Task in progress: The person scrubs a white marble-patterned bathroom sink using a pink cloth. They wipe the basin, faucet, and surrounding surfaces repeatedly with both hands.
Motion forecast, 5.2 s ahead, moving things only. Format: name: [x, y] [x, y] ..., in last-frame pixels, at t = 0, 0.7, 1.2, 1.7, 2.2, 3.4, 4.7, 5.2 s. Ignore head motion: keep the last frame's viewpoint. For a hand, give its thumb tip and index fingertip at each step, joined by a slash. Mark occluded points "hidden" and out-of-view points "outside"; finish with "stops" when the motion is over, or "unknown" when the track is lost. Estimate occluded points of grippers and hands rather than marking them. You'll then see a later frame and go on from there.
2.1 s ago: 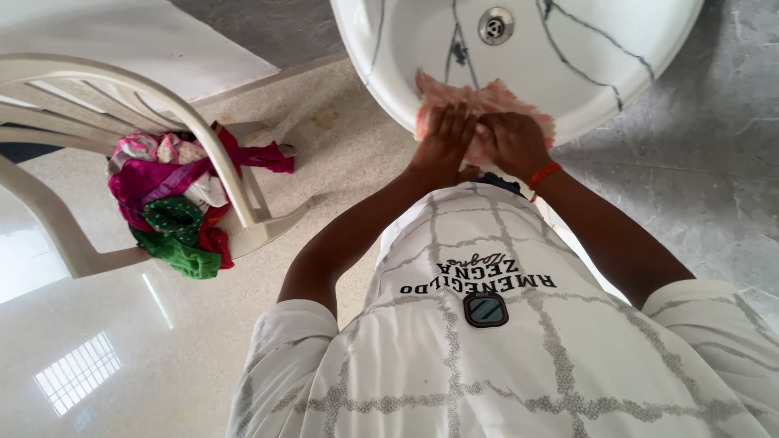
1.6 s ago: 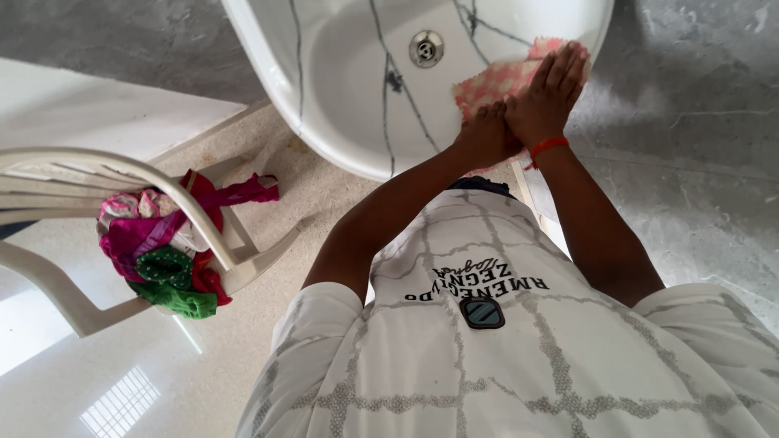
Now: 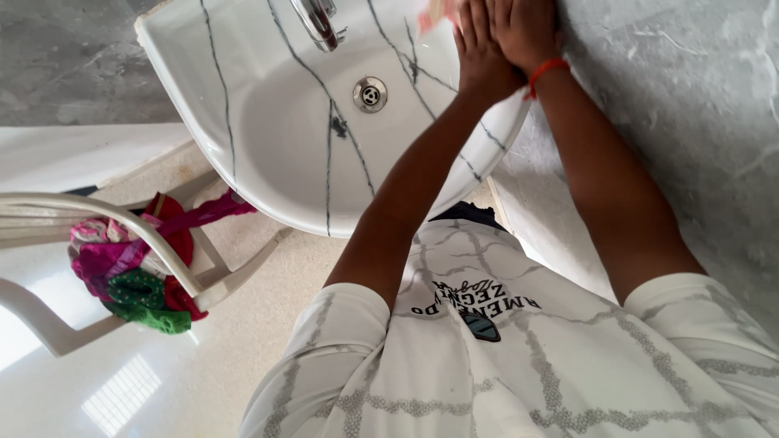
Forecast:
pink checkered cloth: [456, 12] [457, 166] [346, 206] [313, 203] [231, 150] [235, 57] [355, 94] [443, 95]
left hand: [538, 68]/[495, 1] [444, 225]/[440, 187] [354, 222]/[323, 214] [326, 223]/[290, 191] [238, 167]/[197, 127] [254, 68]/[223, 27] [363, 130]/[350, 99] [460, 149]/[446, 102]
right hand: [499, 9]/outside [432, 204]/[435, 161] [334, 233]/[336, 218] [296, 214]/[297, 197] [220, 163]/[206, 126] [241, 58]/[231, 18] [359, 118]/[369, 81] [450, 132]/[456, 86]

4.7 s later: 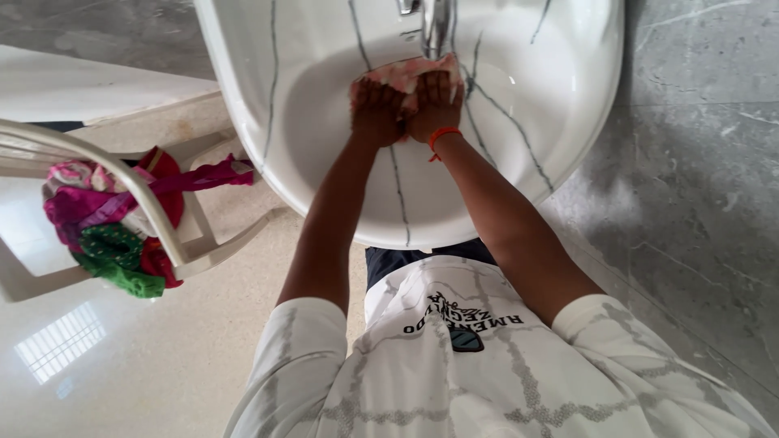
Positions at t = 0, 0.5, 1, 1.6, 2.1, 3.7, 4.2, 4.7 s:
pink checkered cloth: [407, 88] [489, 107] [354, 220] [496, 180] [562, 104] [553, 7] [576, 92] [469, 174]
left hand: [405, 123]/[398, 91] [494, 160]/[489, 114] [395, 240]/[369, 203] [484, 212]/[482, 186] [552, 159]/[558, 117] [588, 75]/[574, 0] [551, 151]/[561, 108] [442, 213]/[437, 184]
right hand: [407, 111]/[422, 78] [489, 142]/[502, 100] [382, 244]/[367, 212] [497, 209]/[498, 198] [561, 114]/[578, 78] unknown

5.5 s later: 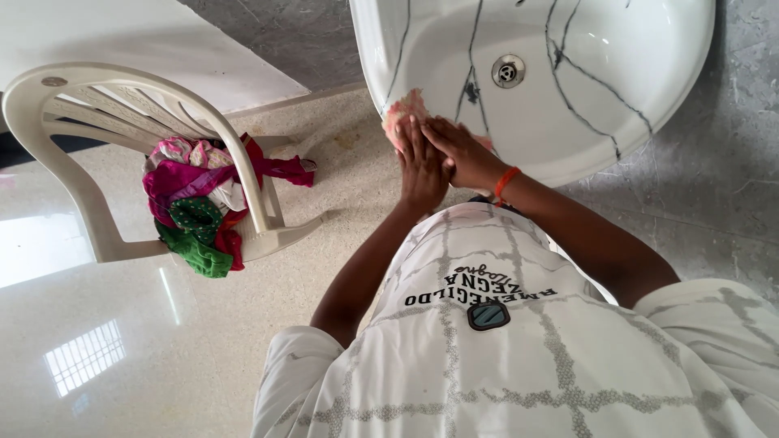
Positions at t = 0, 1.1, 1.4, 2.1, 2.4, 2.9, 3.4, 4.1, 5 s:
pink checkered cloth: [426, 128] [398, 16] [398, 15] [417, 103] [391, 79] [399, 86] [392, 42] [399, 100] [393, 15]
left hand: [456, 155]/[425, 120] [373, 0]/outside [376, 7]/outside [437, 129]/[404, 104] [403, 65]/[361, 51] [423, 92]/[400, 56] [419, 26]/outside [429, 120]/[397, 92] [415, 1]/outside
right hand: [442, 163]/[423, 120] [377, 24]/outside [373, 24]/outside [421, 149]/[415, 108] [372, 107]/[378, 59] [387, 133]/[392, 88] [363, 61]/[395, 6] [402, 150]/[402, 106] [363, 35]/outside

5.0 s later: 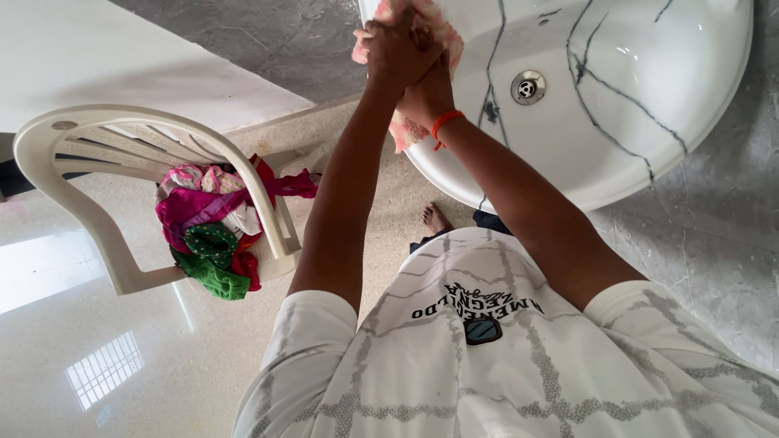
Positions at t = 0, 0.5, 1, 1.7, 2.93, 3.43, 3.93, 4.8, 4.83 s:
pink checkered cloth: [414, 61] [416, 55] [418, 61] [453, 149] [691, 91] [739, 15] [766, 4] [751, 17] [749, 19]
left hand: [436, 47]/[406, 4] [431, 39]/[418, 4] [434, 48]/[421, 15] [469, 167]/[435, 131] [689, 138]/[688, 66] [765, 13]/outside outside outside outside
right hand: [383, 83]/[402, 31] [379, 65]/[404, 20] [378, 76]/[404, 27] [452, 187]/[439, 155] [711, 56]/[740, 18] unknown

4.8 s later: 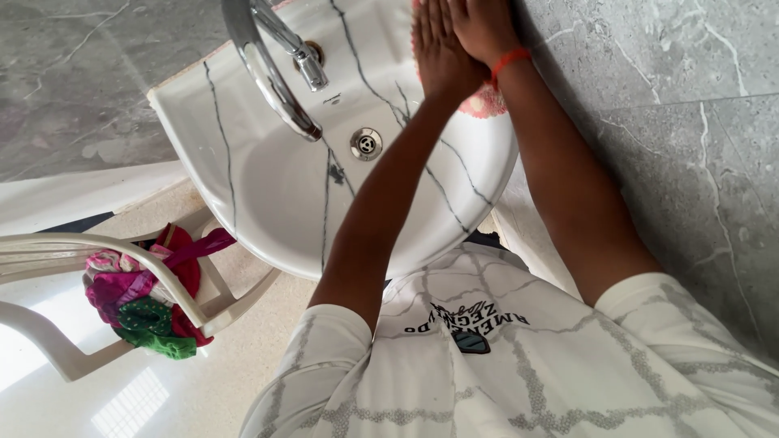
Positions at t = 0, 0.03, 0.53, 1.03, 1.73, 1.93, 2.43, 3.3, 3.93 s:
pink checkered cloth: [469, 58] [467, 61] [475, 99] [453, 47] [455, 40] [456, 43] [489, 98] [327, 271] [301, 269]
left hand: [497, 55]/outside [500, 59]/[445, 0] [514, 133]/[470, 76] [479, 42]/outside [485, 34]/outside [490, 40]/outside [523, 151]/[488, 88] [346, 301]/[306, 248] [312, 278]/[259, 244]

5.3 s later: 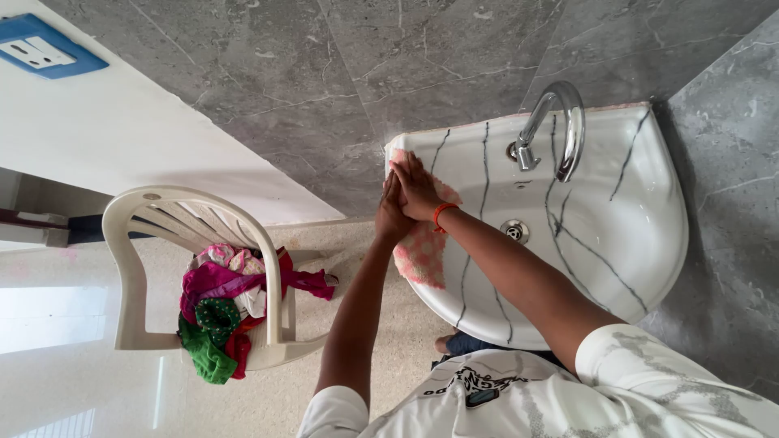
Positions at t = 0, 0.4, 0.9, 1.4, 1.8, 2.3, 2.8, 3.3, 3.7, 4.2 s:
pink checkered cloth: [421, 225] [419, 244] [427, 243] [417, 209] [434, 277] [427, 245] [421, 205] [440, 265] [508, 295] [623, 289]
left hand: [423, 203]/[397, 166] [418, 240]/[403, 211] [424, 228]/[399, 199] [419, 204]/[391, 172] [444, 287]/[409, 257] [428, 232]/[394, 200] [421, 192]/[393, 158] [454, 284]/[411, 250] [524, 317]/[512, 284] [628, 312]/[622, 294]
right hand: [400, 201]/[392, 161] [407, 238]/[396, 205] [401, 229]/[393, 193] [389, 194]/[385, 160] [424, 287]/[401, 252] [408, 226]/[391, 197] [402, 190]/[388, 154] [423, 277]/[407, 233] [523, 319]/[506, 274] [626, 301]/[624, 276]

